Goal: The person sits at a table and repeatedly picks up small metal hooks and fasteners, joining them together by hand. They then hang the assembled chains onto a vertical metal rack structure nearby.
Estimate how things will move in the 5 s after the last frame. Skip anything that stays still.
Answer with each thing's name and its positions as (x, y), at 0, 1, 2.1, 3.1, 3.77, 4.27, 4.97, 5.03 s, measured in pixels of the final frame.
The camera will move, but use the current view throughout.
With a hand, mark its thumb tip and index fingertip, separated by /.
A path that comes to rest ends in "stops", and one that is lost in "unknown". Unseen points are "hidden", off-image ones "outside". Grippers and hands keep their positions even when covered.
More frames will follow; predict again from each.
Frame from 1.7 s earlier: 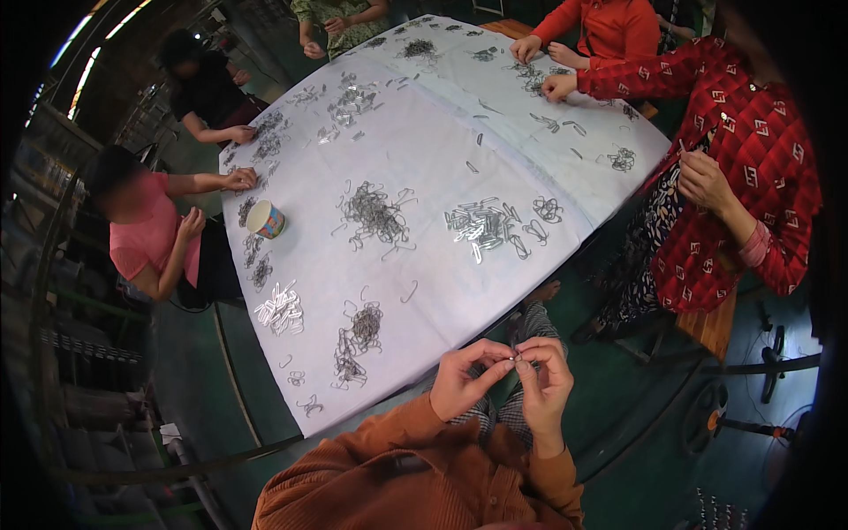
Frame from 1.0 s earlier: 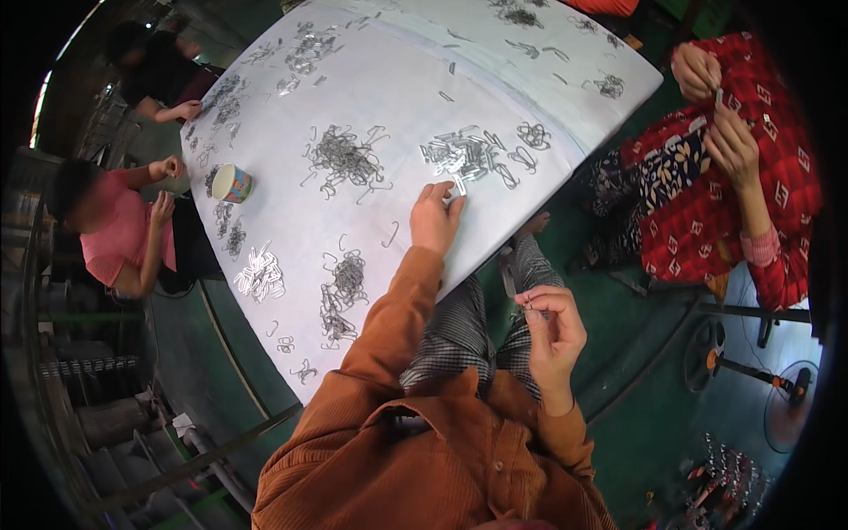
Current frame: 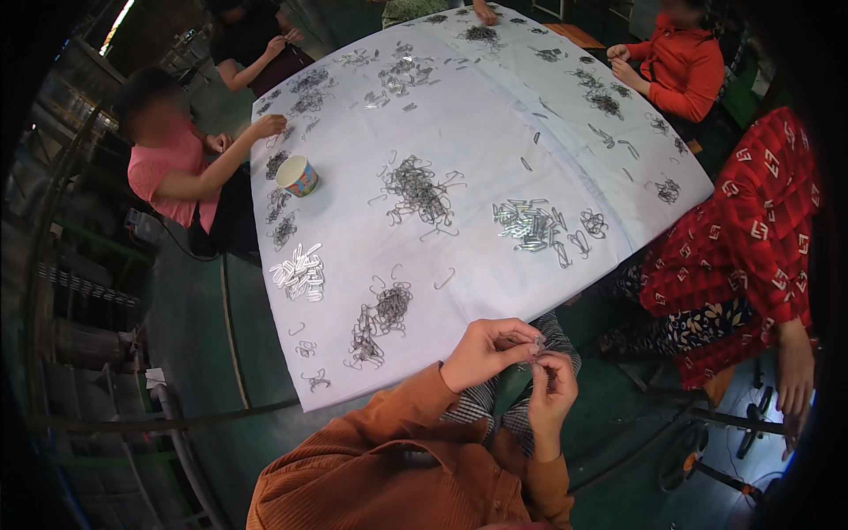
flat silver metal clip: (538, 343) (517, 354) (507, 382) (525, 383) (520, 360) (532, 356) stops
small wire hook: (534, 358) (521, 357) (490, 246) (496, 264) (553, 335) (548, 343) (539, 358) (539, 359)
left hand: (531, 350)/(539, 339) (508, 360)/(516, 351) (497, 385)/(507, 380) (514, 383)/(525, 376) (513, 365)/(519, 355) (523, 363)/(530, 337) stops
right hand: (536, 365)/(538, 364) (522, 364)/(523, 360) (499, 256)/(498, 253) (508, 265)/(510, 262) (550, 336)/(548, 332) (542, 356)/(545, 353) stops

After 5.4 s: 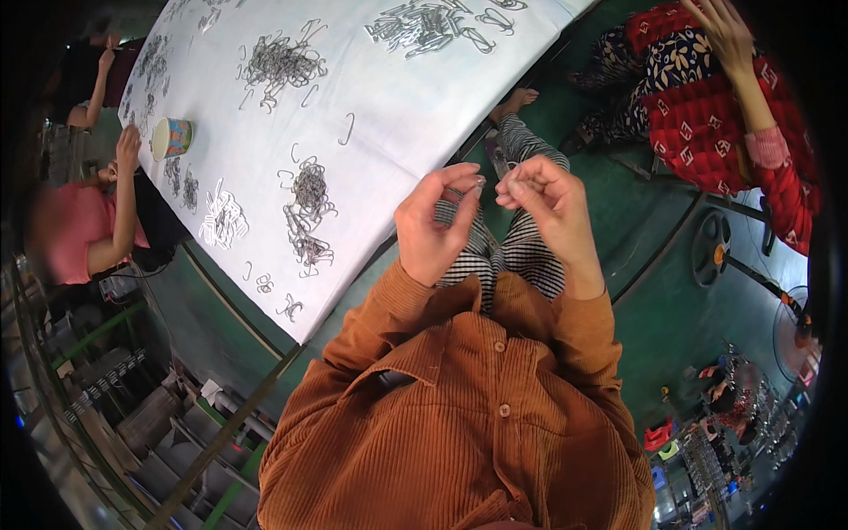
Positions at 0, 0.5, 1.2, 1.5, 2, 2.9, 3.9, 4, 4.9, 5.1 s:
flat silver metal clip: (480, 182) (469, 176) (453, 168) (448, 164) (464, 168) hidden hidden hidden hidden hidden
small wire hook: (510, 170) (463, 116) (462, 114) (463, 108) (495, 125) (514, 172) (486, 177) (486, 175) hidden hidden
flat silver metal clip: hidden hidden hidden hidden hidden hidden (413, 56) (437, 72) (401, 76) (401, 76)
left hand: (474, 193)/(468, 167) (462, 188)/(464, 172) (445, 180)/(445, 165) (442, 177)/(440, 161) (463, 178)/(460, 163) (426, 120)/(430, 103) (413, 63)/(411, 52) (435, 85)/(435, 71) (477, 154)/(476, 137) (487, 157)/(484, 143)
right hand: (510, 180)/(509, 182) (483, 123)/(476, 113) (477, 142)/(465, 114) (479, 118)/(471, 102) (496, 130)/(492, 129) (516, 180)/(518, 178) (489, 182)/(493, 182) (489, 181)/(494, 181) (431, 142)/(419, 133) (368, 118)/(363, 117)

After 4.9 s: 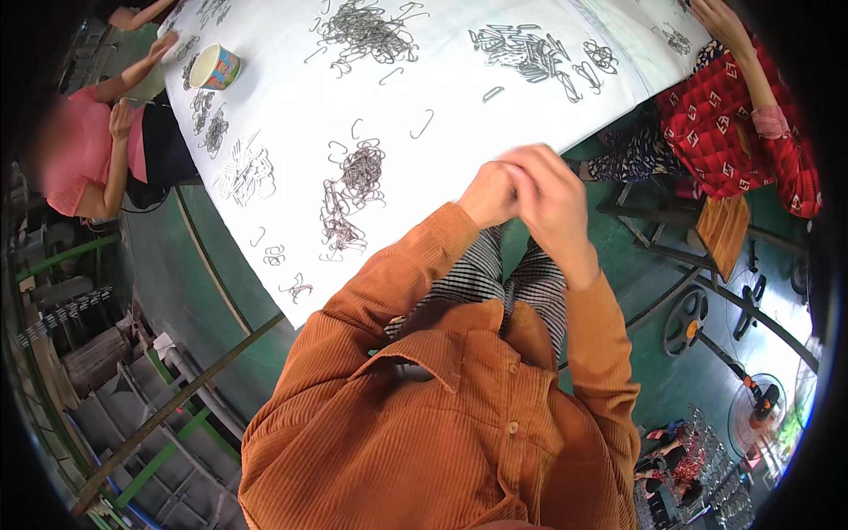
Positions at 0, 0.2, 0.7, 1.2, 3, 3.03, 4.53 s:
long wire hook: (423, 125) (430, 124) (536, 74) (595, 82) hidden hidden hidden
left hand: (537, 191)/(542, 175) (543, 196)/(544, 182) (544, 193)/(553, 187) (542, 192)/(552, 186) (539, 181)/(543, 172) (538, 181)/(542, 172) (474, 107)/(482, 95)
right hand: (518, 168)/(512, 157) (448, 119)/(442, 116) (541, 77)/(535, 72) (599, 77)/(601, 81) (552, 186)/(554, 188) (552, 185)/(554, 186) (555, 203)/(560, 204)

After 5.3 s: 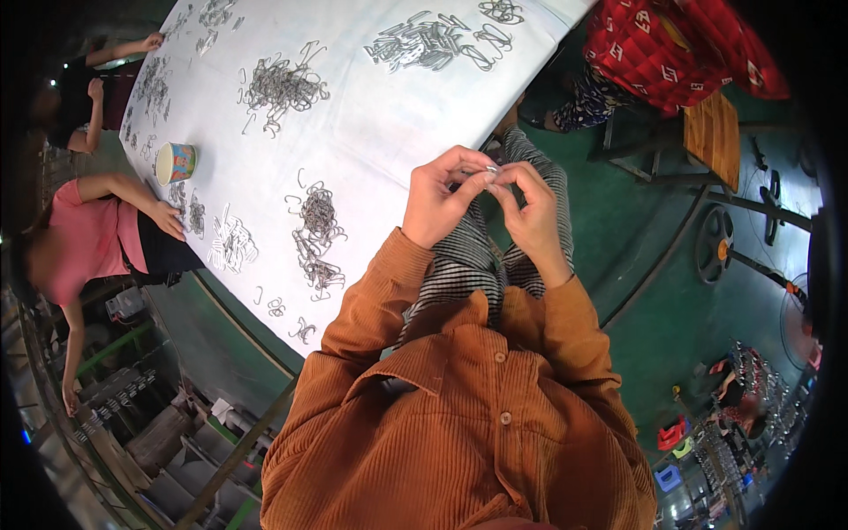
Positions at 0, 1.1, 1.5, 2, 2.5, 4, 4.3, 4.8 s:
left hand: (487, 174)/(487, 163) (505, 190)/(503, 165) (504, 176)/(507, 150) (502, 176)/(506, 162) (502, 194)/(503, 167) (509, 179)/(512, 166) (492, 196)/(495, 170) (495, 179)/(498, 169)
right hand: (494, 185)/(500, 182) (363, 80)/(345, 85) (326, 115)/(319, 112) (332, 123)/(334, 119) (343, 139)/(342, 131) (343, 131)/(326, 131) (329, 134)/(328, 133) (331, 206)/(325, 197)

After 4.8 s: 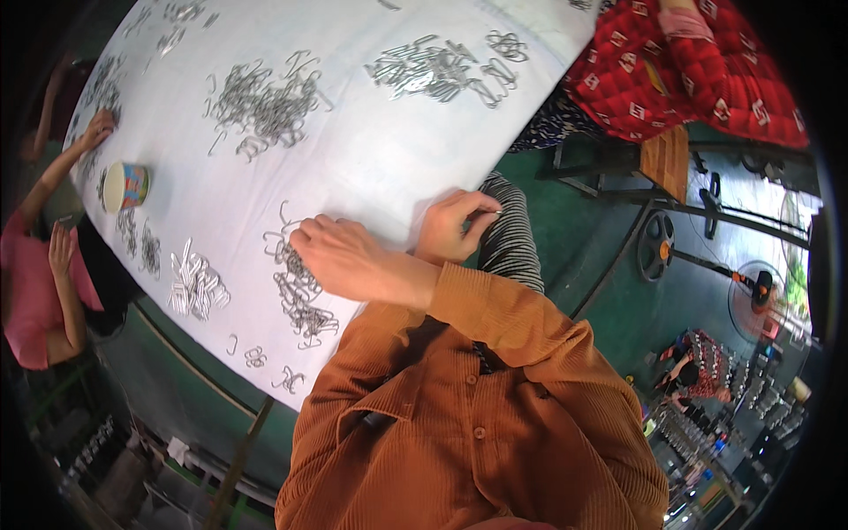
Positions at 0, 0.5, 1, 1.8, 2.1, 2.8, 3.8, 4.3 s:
left hand: (492, 215)/(496, 206) (488, 216)/(492, 209) (485, 217)/(490, 210) (489, 217)/(492, 209) (493, 216)/(496, 207) (492, 208)/(489, 190) (508, 206)/(509, 198) (510, 201)/(508, 195)
right hand: (321, 244)/(313, 234) (538, 80)/(542, 77) (531, 74)/(536, 73) (542, 72)/(542, 70) (468, 56)/(460, 51) (331, 101)/(340, 92) (345, 326)/(318, 299) (326, 218)/(326, 208)

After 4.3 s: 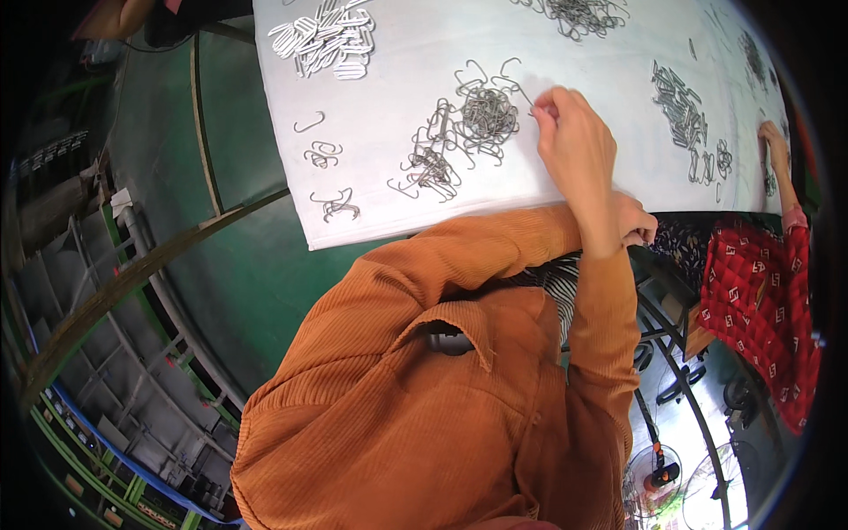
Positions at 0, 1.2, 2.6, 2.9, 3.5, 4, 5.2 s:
thin wire hook: hidden hidden (421, 106) (425, 103) (429, 96) (446, 98) hidden
right hand: (537, 110)/(544, 104) (467, 185)/(466, 152) (459, 179)/(445, 165) (453, 132)/(435, 98) (468, 139)/(446, 100) (507, 145)/(494, 131) (605, 46)/(603, 39)

